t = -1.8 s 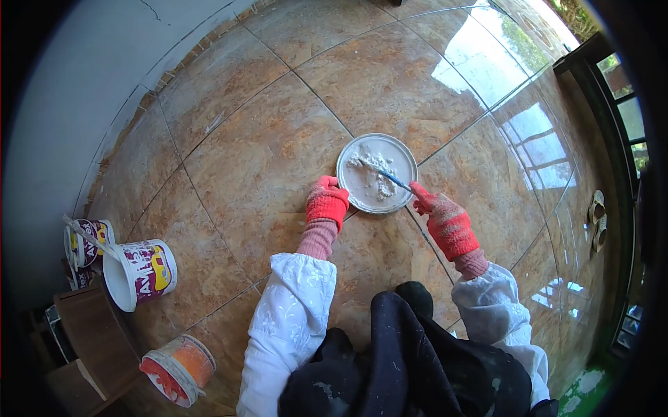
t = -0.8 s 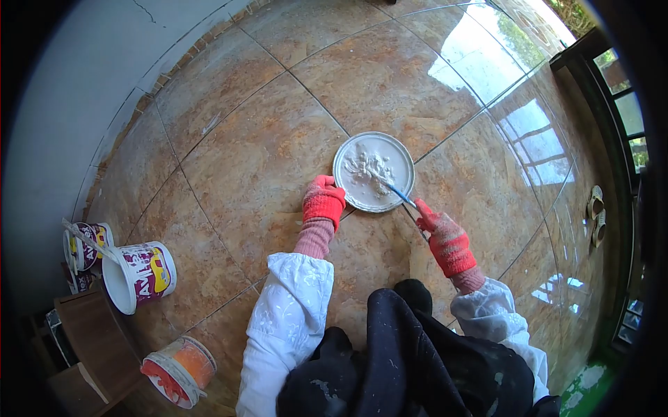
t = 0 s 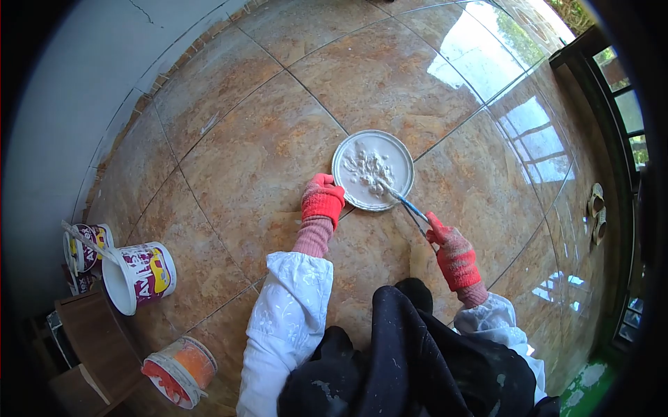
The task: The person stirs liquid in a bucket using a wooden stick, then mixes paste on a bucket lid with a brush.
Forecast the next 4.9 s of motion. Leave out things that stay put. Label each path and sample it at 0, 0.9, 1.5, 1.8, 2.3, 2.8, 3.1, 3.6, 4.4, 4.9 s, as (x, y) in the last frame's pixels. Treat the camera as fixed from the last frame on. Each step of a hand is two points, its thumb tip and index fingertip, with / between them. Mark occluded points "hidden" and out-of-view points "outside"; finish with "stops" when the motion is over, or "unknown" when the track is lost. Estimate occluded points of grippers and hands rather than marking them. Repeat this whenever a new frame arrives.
blue-handled paintbrush: (403, 201) (398, 186) (399, 186) (404, 175) (406, 162) (385, 169) (390, 184) (400, 195) (403, 182) (405, 176)
right hand: (442, 243)/(431, 218) (434, 233)/(421, 201) (440, 234)/(425, 202) (437, 223)/(423, 191) (441, 210)/(426, 175) (430, 197)/(411, 179) (442, 213)/(422, 193) (449, 229)/(432, 208) (452, 220)/(434, 195) (434, 217)/(426, 193)

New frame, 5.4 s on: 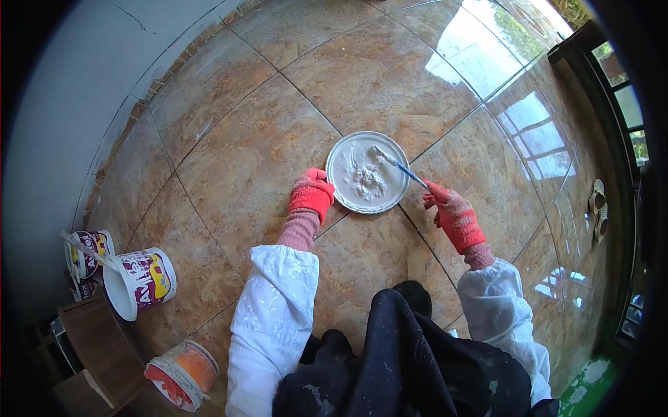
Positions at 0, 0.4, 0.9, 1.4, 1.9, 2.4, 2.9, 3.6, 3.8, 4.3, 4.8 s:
blue-handled paintbrush: (402, 168) (380, 150) (363, 147) (362, 156) (356, 150) (371, 168) (381, 191) (387, 181) (384, 176) (395, 184) (397, 180)
left hand: (332, 185)/(327, 177) (314, 167)/(315, 162) (311, 163)/(314, 155) (304, 167)/(303, 157) (297, 173)/(298, 167) (309, 171)/(304, 168) (313, 169)/(308, 167) (329, 185)/(320, 183) (334, 189)/(324, 185) (357, 197)/(341, 195) (362, 200)/(342, 197)
right hand: (433, 198)/(424, 187) (431, 183)/(409, 160) (424, 165)/(394, 145) (414, 156)/(395, 150) (401, 144)/(386, 143) (428, 168)/(405, 159) (434, 198)/(413, 187) (421, 207)/(411, 190) (415, 211)/(405, 186) (431, 230)/(415, 195) (423, 223)/(415, 194)

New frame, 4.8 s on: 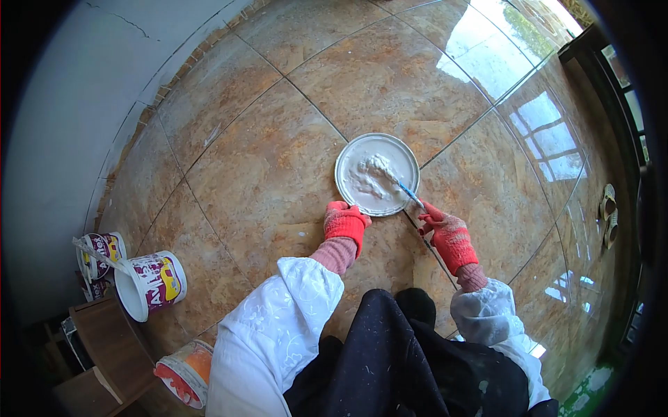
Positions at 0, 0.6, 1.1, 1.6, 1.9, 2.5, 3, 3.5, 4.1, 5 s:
blue-handled paintbrush: (404, 189) (400, 188) (418, 171) (411, 188) (414, 168) (394, 170) (395, 189) (390, 194) (383, 206) (381, 182)
left hand: (369, 209)/(349, 205) (370, 208)/(349, 205) (371, 208)/(349, 204) (369, 208)/(348, 205) (365, 209)/(347, 204) (360, 206)/(346, 202) stops
right hand: (429, 233)/(422, 203) (432, 233)/(421, 201) (443, 220)/(437, 188) (440, 235)/(432, 204) (441, 211)/(432, 183) (426, 178)/(418, 186) (436, 202)/(428, 206) (426, 220)/(421, 210) (424, 229)/(416, 219) (411, 205)/(402, 214)

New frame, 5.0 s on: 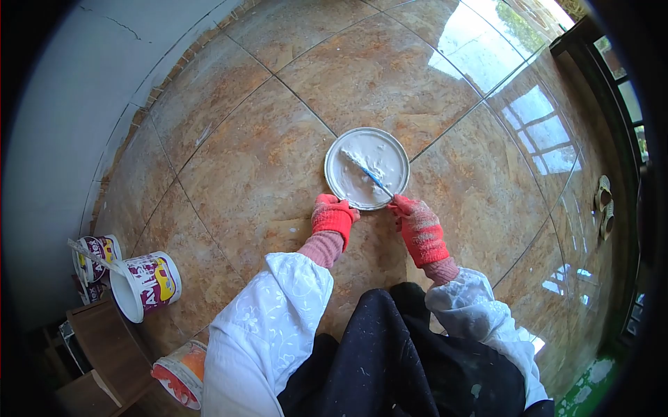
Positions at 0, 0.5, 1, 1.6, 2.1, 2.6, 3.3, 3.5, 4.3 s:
blue-handled paintbrush: (371, 175) (398, 167) (388, 166) (390, 203) (387, 175) (394, 181) (393, 184) (397, 172) (391, 173)
right hand: (401, 198)/(392, 208) (430, 200)/(422, 191) (425, 182)/(417, 179) (434, 224)/(423, 210) (431, 204)/(417, 186) (433, 210)/(421, 194) (426, 213)/(416, 199) (428, 205)/(420, 190) (430, 199)/(419, 182)

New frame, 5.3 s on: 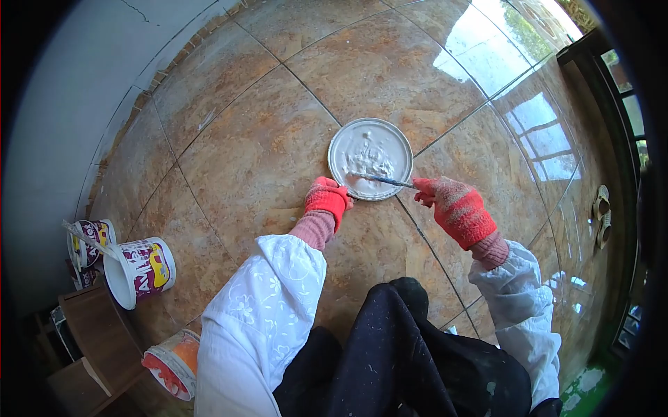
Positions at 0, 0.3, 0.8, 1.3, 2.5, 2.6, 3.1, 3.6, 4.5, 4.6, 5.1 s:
blue-handled paintbrush: (382, 180) (396, 188) (415, 180) (420, 160) (386, 133) (382, 134) (367, 157) (395, 187) (401, 189) (396, 179) (408, 156)
right hand: (436, 199)/(418, 183) (449, 203)/(433, 192) (467, 202)/(455, 189) (459, 190)/(452, 178) (436, 149)/(421, 136) (433, 146)/(418, 134) (417, 165)/(402, 155) (451, 199)/(436, 190) (439, 229)/(428, 206) (431, 218)/(420, 196) (433, 191)/(426, 180)

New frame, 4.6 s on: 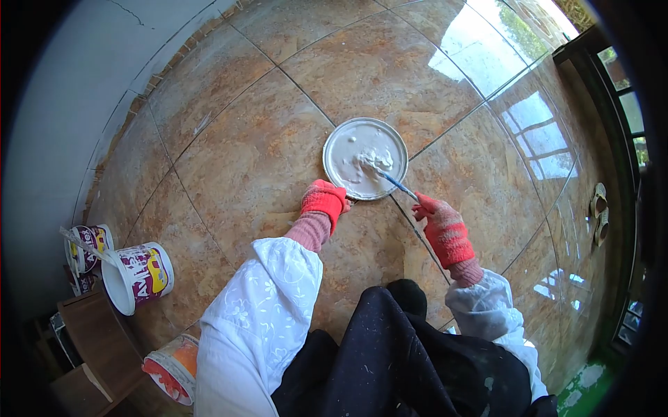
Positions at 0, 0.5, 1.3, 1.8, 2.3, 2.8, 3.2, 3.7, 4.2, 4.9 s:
blue-handled paintbrush: (394, 181) (405, 158) (392, 151) (393, 176) (383, 165) (406, 174) (410, 176) (409, 181) (405, 200) (391, 177)
left hand: (343, 191)/(335, 188) (339, 191)/(331, 187) (342, 198)/(336, 190) (341, 197)/(336, 188) (342, 196)/(336, 189) (340, 202)/(337, 197) (341, 199)/(338, 196) (341, 201)/(338, 200) (343, 201)/(338, 196) (343, 206)/(338, 200)
right hand: (428, 220)/(417, 199) (430, 194)/(423, 182) (420, 182)/(413, 172) (426, 208)/(418, 192) (418, 202)/(408, 185) (430, 208)/(425, 197) (432, 215)/(428, 204) (433, 221)/(429, 208) (442, 234)/(436, 214) (426, 206)/(418, 195)

